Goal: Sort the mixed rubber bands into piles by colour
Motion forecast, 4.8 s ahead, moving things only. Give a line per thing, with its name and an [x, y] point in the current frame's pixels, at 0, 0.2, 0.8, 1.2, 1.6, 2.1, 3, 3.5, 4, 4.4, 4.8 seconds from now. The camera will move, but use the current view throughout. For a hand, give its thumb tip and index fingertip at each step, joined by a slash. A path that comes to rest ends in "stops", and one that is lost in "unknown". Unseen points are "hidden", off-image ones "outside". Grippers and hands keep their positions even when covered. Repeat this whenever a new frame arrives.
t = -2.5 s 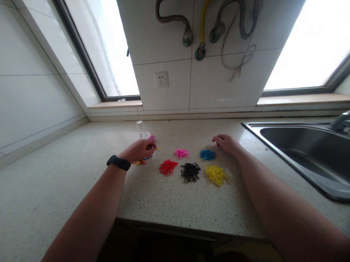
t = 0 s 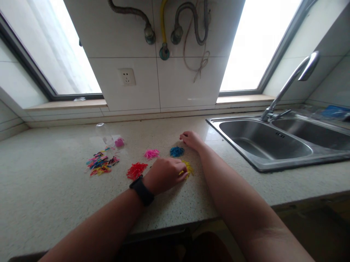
left hand: [187, 175]/[182, 174] [187, 176]/[183, 175] [183, 176]/[181, 175] [179, 173]/[178, 173] [177, 171]/[177, 171] [176, 169]/[176, 170] [176, 170]/[176, 169] [176, 170]/[175, 169] [175, 169]/[175, 170] [171, 165]/[171, 166] [136, 145]/[139, 145]

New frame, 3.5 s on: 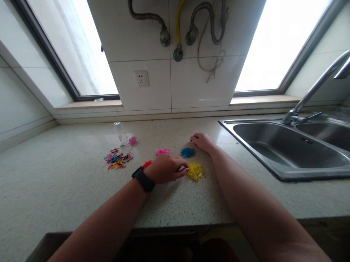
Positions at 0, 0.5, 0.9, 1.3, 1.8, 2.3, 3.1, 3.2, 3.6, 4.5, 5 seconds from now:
pink rubber band: hidden hidden hidden hidden hidden hidden [133, 151] [133, 151] [139, 146] [173, 137] [172, 137]
left hand: [187, 170]/[187, 170] [187, 170]/[187, 170] [183, 166]/[183, 166] [150, 144]/[152, 144] [116, 134]/[120, 136] [122, 136]/[125, 139] [112, 133]/[117, 135] [112, 133]/[117, 135] [115, 134]/[120, 136] [121, 136]/[125, 138] [124, 136]/[127, 138]
right hand: [192, 138]/[192, 142] [192, 138]/[191, 141] [192, 138]/[192, 142] [192, 138]/[191, 142] [192, 139]/[191, 142] [170, 136]/[169, 137] [134, 152]/[134, 149] [134, 152]/[134, 149] [140, 147]/[141, 147] [175, 140]/[175, 142] [174, 140]/[173, 143]

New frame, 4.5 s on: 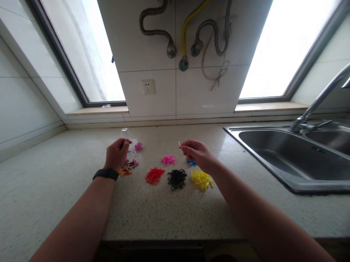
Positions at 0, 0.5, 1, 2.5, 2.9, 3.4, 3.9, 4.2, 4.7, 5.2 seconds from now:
pink rubber band: [179, 144] [178, 144] [175, 158] hidden hidden hidden hidden hidden hidden hidden
pink rubber band: hidden hidden hidden hidden hidden [136, 155] [151, 151] [162, 156] stops
left hand: [128, 142]/[131, 144] [131, 142]/[134, 144] [133, 142]/[135, 145] [134, 151]/[133, 152] [134, 156]/[133, 157] [135, 154]/[135, 155] [150, 150]/[150, 153] [161, 156]/[161, 158] [163, 158]/[163, 159] [163, 159]/[163, 159]
right hand: [182, 147]/[181, 149] [181, 148]/[180, 150] [178, 158]/[177, 159] [203, 139]/[201, 143] [203, 139]/[202, 143] [202, 140]/[201, 144] [200, 141]/[199, 146] [199, 142]/[198, 146] stops

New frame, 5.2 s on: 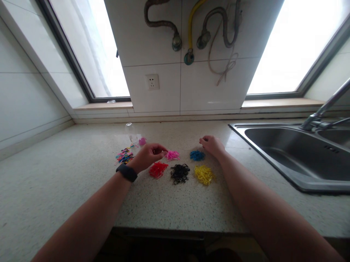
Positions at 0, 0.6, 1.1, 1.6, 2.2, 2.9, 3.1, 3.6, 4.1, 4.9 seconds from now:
left hand: [166, 154]/[167, 154] [166, 152]/[166, 152] [166, 151]/[165, 152] [165, 152]/[164, 153] [164, 155]/[166, 154] [167, 156]/[171, 155] [166, 156]/[171, 153] [166, 155]/[170, 154] [168, 159]/[170, 161] [168, 158]/[166, 161]

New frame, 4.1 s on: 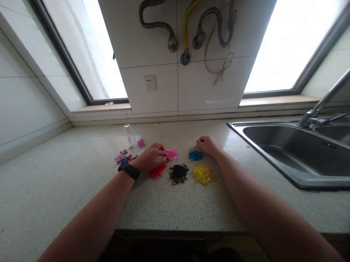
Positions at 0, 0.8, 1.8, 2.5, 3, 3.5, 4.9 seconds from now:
left hand: [167, 159]/[169, 161] [167, 158]/[165, 161] [162, 155]/[162, 157] [164, 156]/[167, 153] [157, 149]/[162, 151] [130, 138]/[136, 137] [124, 135]/[130, 134]
right hand: [198, 142]/[198, 144] [198, 142]/[198, 144] [197, 142]/[198, 144] [198, 142]/[198, 144] [198, 142]/[198, 144] [199, 138]/[198, 141] [141, 155]/[140, 155]

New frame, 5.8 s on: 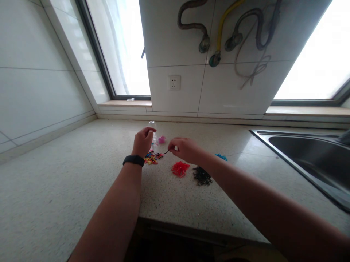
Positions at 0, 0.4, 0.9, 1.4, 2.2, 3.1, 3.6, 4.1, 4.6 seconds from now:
black rubber band: [167, 152] [200, 151] [204, 157] [196, 169] hidden hidden hidden hidden hidden
black rubber band: hidden hidden hidden hidden hidden [161, 148] [184, 150] [201, 162] [204, 167]
left hand: [151, 132]/[156, 132] [160, 137]/[164, 138] [163, 139]/[166, 140] [163, 140]/[166, 141] [159, 150]/[156, 152] [162, 148]/[159, 150] [181, 149]/[181, 149] [199, 164]/[197, 161] [202, 168]/[202, 165]
right hand: [171, 150]/[170, 151] [204, 152]/[203, 152] [209, 159]/[208, 159] [202, 168]/[199, 169] [210, 156]/[210, 159] stops

